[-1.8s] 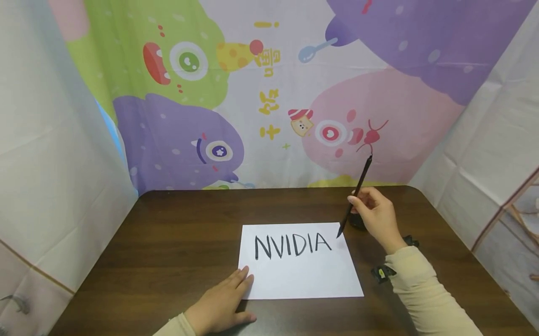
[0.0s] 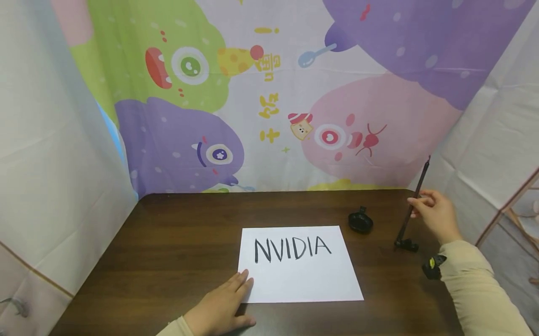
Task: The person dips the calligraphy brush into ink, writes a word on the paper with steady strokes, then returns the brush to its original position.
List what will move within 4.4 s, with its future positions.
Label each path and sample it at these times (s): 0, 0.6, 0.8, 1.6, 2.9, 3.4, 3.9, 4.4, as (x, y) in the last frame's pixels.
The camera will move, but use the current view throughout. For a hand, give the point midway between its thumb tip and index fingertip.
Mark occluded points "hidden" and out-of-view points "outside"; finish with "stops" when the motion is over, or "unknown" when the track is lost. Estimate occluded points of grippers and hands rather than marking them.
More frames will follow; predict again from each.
black calligraphy brush: (413, 202) (413, 214) (413, 219) (412, 229) (410, 237) (410, 241) stops
right hand: (403, 195) (405, 204) (404, 208) (403, 214) (399, 224) (398, 226) (403, 218) (400, 203)

